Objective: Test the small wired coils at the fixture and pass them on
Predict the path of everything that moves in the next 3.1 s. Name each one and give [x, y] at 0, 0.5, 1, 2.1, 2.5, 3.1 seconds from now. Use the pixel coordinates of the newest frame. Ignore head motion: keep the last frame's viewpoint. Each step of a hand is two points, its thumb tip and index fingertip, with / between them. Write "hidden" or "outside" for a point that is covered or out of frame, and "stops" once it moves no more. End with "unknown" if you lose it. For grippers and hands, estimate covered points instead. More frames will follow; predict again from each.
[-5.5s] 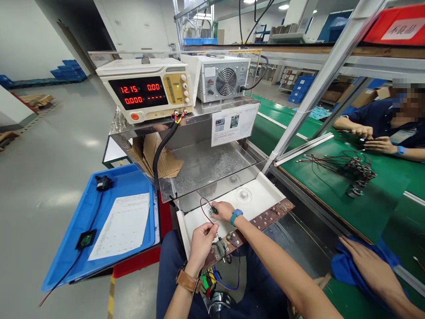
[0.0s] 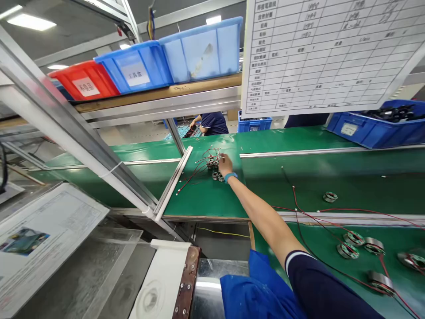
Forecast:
small coil with red and black wires: [330, 197] [321, 188] [307, 174] outside outside outside

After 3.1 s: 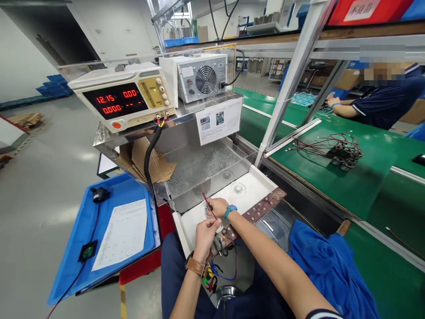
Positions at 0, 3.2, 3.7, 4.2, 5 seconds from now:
small coil with red and black wires: hidden outside outside [284, 187] [199, 215]

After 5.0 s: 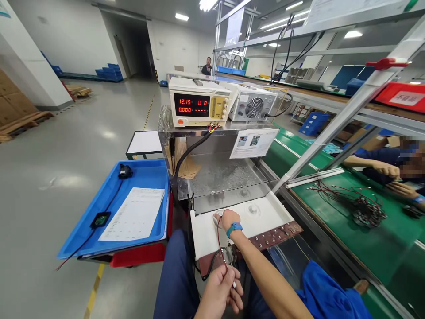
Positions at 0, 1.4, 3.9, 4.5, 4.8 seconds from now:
small coil with red and black wires: hidden hidden outside [235, 207] [223, 216]
left hand: [234, 267]/[237, 277] [240, 235]/[241, 236] [319, 246]/[307, 232] [250, 255]/[249, 264] [244, 273]/[245, 291]
right hand: [216, 215]/[225, 216] [222, 221]/[224, 214] outside [229, 210]/[231, 208] [220, 215]/[222, 213]

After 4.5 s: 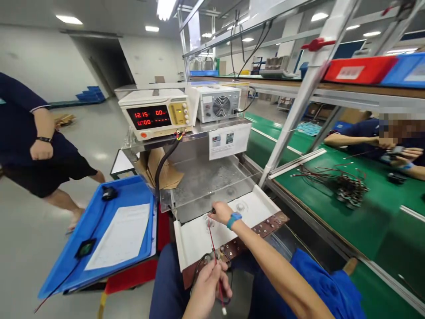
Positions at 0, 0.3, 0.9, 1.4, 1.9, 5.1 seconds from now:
small coil with red and black wires: [213, 211] [204, 223] [211, 221] [212, 220] [212, 221] hidden
left hand: [222, 260]/[227, 269] [217, 281]/[224, 299] [212, 233]/[214, 236] [225, 236]/[225, 238] [223, 237]/[224, 239] [229, 292]/[238, 309]
right hand: [211, 214]/[214, 211] [205, 220]/[208, 218] [209, 228]/[209, 220] [209, 226]/[209, 219] [209, 227]/[209, 219] [210, 219]/[215, 213]

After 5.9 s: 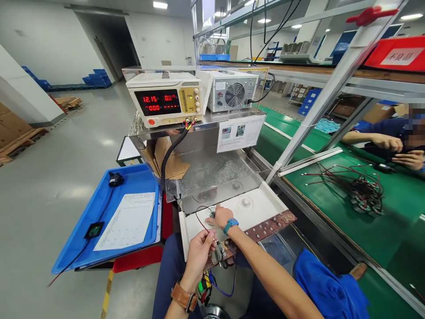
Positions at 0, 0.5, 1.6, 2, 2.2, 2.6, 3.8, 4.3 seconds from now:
small coil with red and black wires: [212, 214] [215, 212] [216, 213] [216, 214] [215, 214] [214, 215] [385, 203] hidden
right hand: [208, 217]/[217, 210] [212, 215]/[215, 208] [212, 218]/[216, 210] [212, 219]/[216, 211] [212, 219]/[215, 211] [213, 219]/[213, 213] [374, 206]/[389, 210] outside

